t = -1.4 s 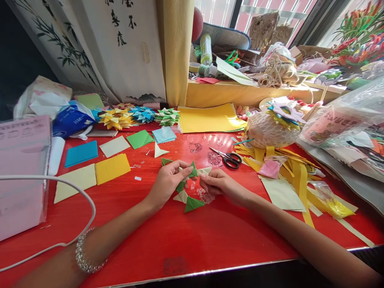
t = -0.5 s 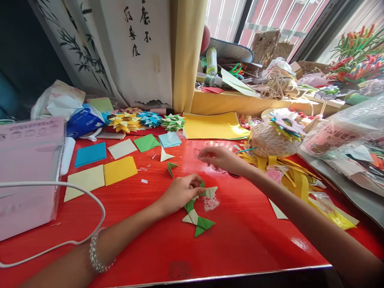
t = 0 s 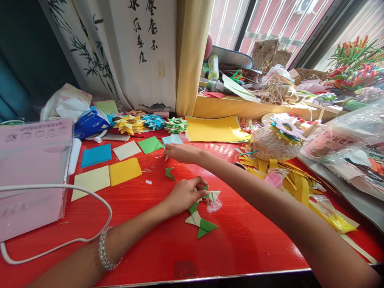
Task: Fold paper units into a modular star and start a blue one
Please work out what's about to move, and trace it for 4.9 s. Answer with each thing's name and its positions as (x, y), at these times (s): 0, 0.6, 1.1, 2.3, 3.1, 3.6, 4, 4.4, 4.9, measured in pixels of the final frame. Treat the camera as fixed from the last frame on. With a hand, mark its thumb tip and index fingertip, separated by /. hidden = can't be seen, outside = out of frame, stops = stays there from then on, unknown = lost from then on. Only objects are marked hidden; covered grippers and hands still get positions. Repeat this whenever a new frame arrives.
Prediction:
green and cream modular paper star ring: (202, 211) (203, 196) (203, 215) (202, 194) (202, 196) (202, 196) (203, 197) (203, 198) (211, 198)
cream folded paper unit: (167, 155) (217, 162) (194, 146) stops
green folded paper unit: (169, 173) (169, 173) hidden (220, 174) (223, 178) stops
left hand: (208, 191)/(207, 189) (203, 179)/(200, 173) (207, 191)/(209, 191) (203, 174)/(202, 171) (204, 173)/(202, 172) (204, 174)/(203, 173) (206, 176)/(204, 173) (206, 176)/(205, 175) (209, 180)/(210, 179)
right hand: (173, 155)/(169, 158) (215, 166)/(213, 157) unknown

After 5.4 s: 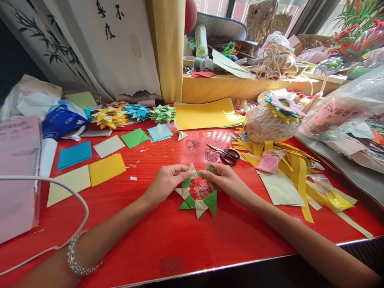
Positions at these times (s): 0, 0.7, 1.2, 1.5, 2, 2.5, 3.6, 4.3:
green and cream modular paper star ring: (197, 191) (199, 194) (198, 193) (196, 195) (192, 193) (192, 184) stops
cream folded paper unit: (182, 135) (182, 135) (182, 135) (182, 135) (182, 135) (192, 145) (195, 161) (193, 165)
green folded paper unit: (208, 170) (207, 172) (204, 171) (203, 171) (199, 171) (191, 163) (185, 160) (185, 161)
left hand: (196, 173)/(197, 175) (197, 175)/(198, 181) (196, 174)/(197, 179) (197, 176)/(197, 180) (196, 175)/(191, 179) (188, 167)/(187, 166) (186, 161)/(187, 164) (185, 161)/(185, 163)
right hand: (201, 170)/(207, 181) (199, 174)/(205, 182) (198, 174)/(203, 181) (198, 175)/(203, 184) (186, 145)/(186, 136) (191, 143)/(188, 144) (201, 161)/(194, 158) (194, 166)/(194, 174)

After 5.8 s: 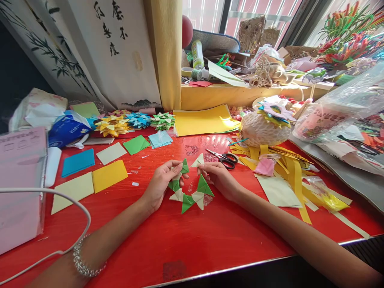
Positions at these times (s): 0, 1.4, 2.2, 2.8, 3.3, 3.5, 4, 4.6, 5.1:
green and cream modular paper star ring: (190, 187) (192, 185) (191, 186) (192, 186) (194, 188) (193, 187) (193, 191) (198, 193) (197, 191)
cream folded paper unit: (199, 161) (197, 162) (197, 164) (198, 164) (198, 168) (196, 171) stops
green folded paper unit: (185, 167) (186, 166) (185, 168) (186, 168) (186, 169) (187, 170) (187, 172) stops
left hand: (183, 165)/(185, 168) (185, 165)/(187, 166) (185, 166)/(188, 169) (186, 168)/(188, 169) (187, 168)/(189, 170) (187, 169)/(189, 170) (189, 171)/(192, 175) (193, 177)/(188, 188) (190, 172)/(192, 179)
right hand: (199, 166)/(200, 176) (198, 167)/(198, 177) (197, 169)/(195, 177) (197, 169)/(194, 178) (194, 174)/(198, 186) (197, 167)/(198, 177) (195, 171)/(200, 181) (195, 172)/(204, 181) (196, 169)/(206, 179)

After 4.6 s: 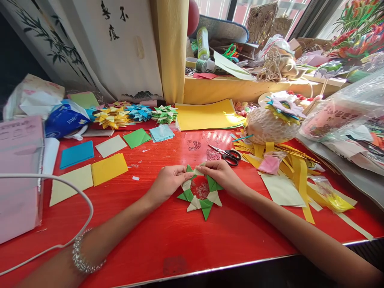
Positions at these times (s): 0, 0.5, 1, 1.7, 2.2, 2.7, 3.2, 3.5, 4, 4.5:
green and cream modular paper star ring: (200, 190) (199, 187) (199, 189) (195, 166) (196, 163) stops
cream folded paper unit: (199, 170) (199, 168) (198, 169) (186, 151) (187, 155) stops
green folded paper unit: (189, 170) (190, 168) (191, 170) (177, 158) stops
left hand: (195, 173)/(190, 183) (193, 167)/(195, 175) (195, 170)/(195, 177) (187, 159)/(189, 160) (189, 162)/(191, 160) stops
right hand: (198, 168)/(207, 177) (199, 165)/(209, 175) (198, 165)/(210, 177) (205, 158)/(202, 168) (207, 161)/(199, 162) (207, 162)/(199, 163) (206, 163)/(198, 161) (207, 167)/(198, 161) stops

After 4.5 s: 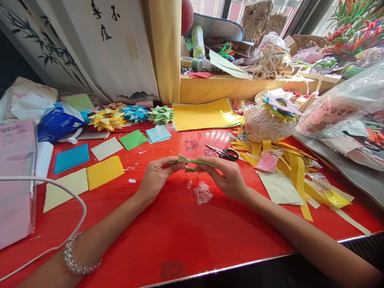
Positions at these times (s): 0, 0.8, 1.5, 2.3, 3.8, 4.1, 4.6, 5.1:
green and cream modular paper star ring: (191, 164) (191, 165) (191, 165) (191, 165) (194, 180) stops
cream folded paper unit: (183, 159) (183, 159) (183, 159) (184, 159) (183, 168) stops
green folded paper unit: (173, 162) (173, 163) (173, 162) (175, 163) (180, 179) stops
left hand: (185, 164)/(187, 162) (185, 164)/(187, 161) (186, 164)/(188, 161) (185, 166)/(188, 162) (184, 162)/(189, 174) (183, 162)/(188, 173) (186, 165)/(189, 175) (185, 163)/(187, 168)
right hand: (204, 167)/(195, 161) (204, 166)/(195, 161) (204, 166)/(195, 161) (204, 165)/(197, 166) (198, 167)/(200, 179) (199, 168)/(200, 180) (197, 168)/(197, 179) (198, 166)/(196, 177)

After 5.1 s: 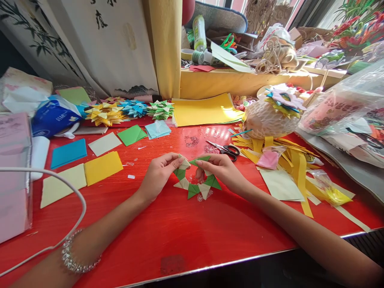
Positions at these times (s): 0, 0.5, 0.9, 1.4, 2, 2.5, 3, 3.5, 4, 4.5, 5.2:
green and cream modular paper star ring: (196, 177) (196, 177) (196, 178) (194, 177) (195, 179) (196, 179) (196, 179) (196, 182) (196, 180) (195, 181) (192, 184)
cream folded paper unit: (185, 163) (185, 164) (185, 164) (184, 164) (186, 166) (186, 167) (187, 169) (187, 170) (186, 168) (186, 167) (185, 172)
left hand: (185, 158)/(188, 164) (185, 159)/(188, 163) (185, 159)/(188, 164) (185, 159)/(187, 164) (186, 160)/(188, 165) (188, 162)/(190, 166) stops
right hand: (199, 162)/(196, 173) (199, 163)/(196, 172) (199, 163)/(194, 171) (198, 164)/(194, 172) (199, 164)/(196, 174) (198, 165)/(196, 174) (197, 165)/(193, 172) (194, 165)/(196, 176) (197, 160)/(197, 168) (196, 164)/(196, 168) (193, 168)/(193, 170)

